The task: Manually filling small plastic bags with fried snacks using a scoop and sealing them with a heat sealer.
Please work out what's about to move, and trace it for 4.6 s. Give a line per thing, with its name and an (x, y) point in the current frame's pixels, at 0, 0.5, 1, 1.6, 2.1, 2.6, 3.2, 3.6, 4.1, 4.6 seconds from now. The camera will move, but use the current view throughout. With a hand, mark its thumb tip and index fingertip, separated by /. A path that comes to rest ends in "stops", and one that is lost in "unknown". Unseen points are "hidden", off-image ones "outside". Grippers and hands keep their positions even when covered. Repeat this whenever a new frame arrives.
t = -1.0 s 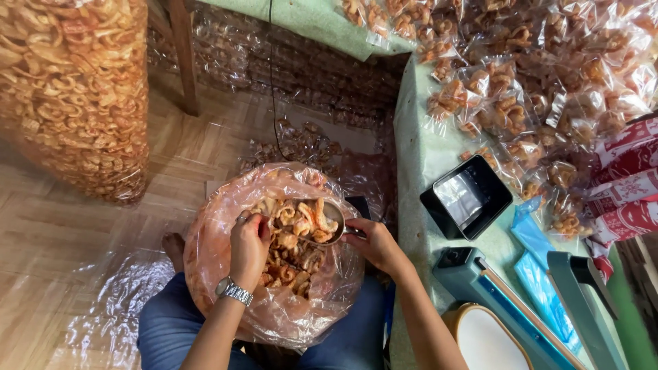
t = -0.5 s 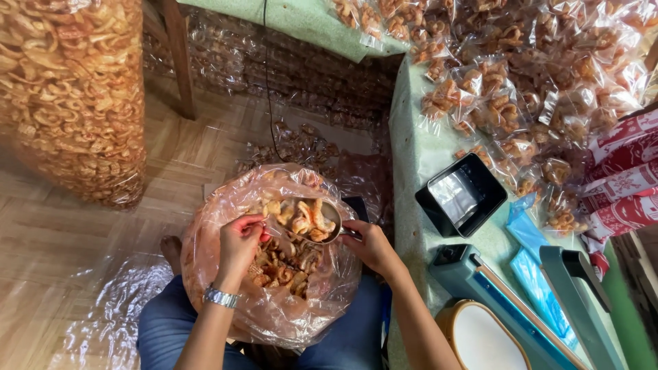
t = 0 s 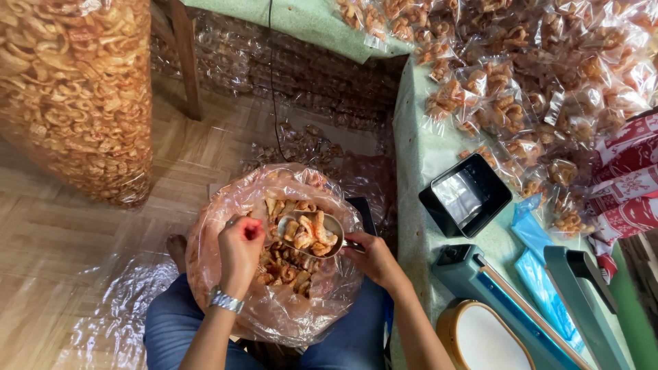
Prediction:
metal scoop: (314, 234) (306, 235) (303, 236) (301, 240) (304, 254) (280, 270) stops
small clear plastic snack bag: (267, 230) (285, 238) (293, 244) (290, 246) (258, 250) (257, 251) (272, 256) (250, 244) (249, 242) (261, 238)
left hand: (263, 228)/(262, 225) (275, 234)/(276, 230) (282, 234)/(283, 230) (283, 238)/(288, 220) (244, 234)/(245, 231) (260, 237)/(250, 218) (255, 292)/(287, 256) (261, 277)/(247, 231) (250, 285)/(264, 238) (262, 282)/(260, 235)
right hand: (339, 254)/(340, 240) (336, 243)/(337, 238) (330, 248)/(331, 242) (333, 246)/(329, 242) (338, 260)/(341, 262) (275, 256)/(275, 252) (279, 228)/(269, 225) (299, 222)/(294, 216) (302, 227)/(302, 222) (281, 219)/(277, 221)

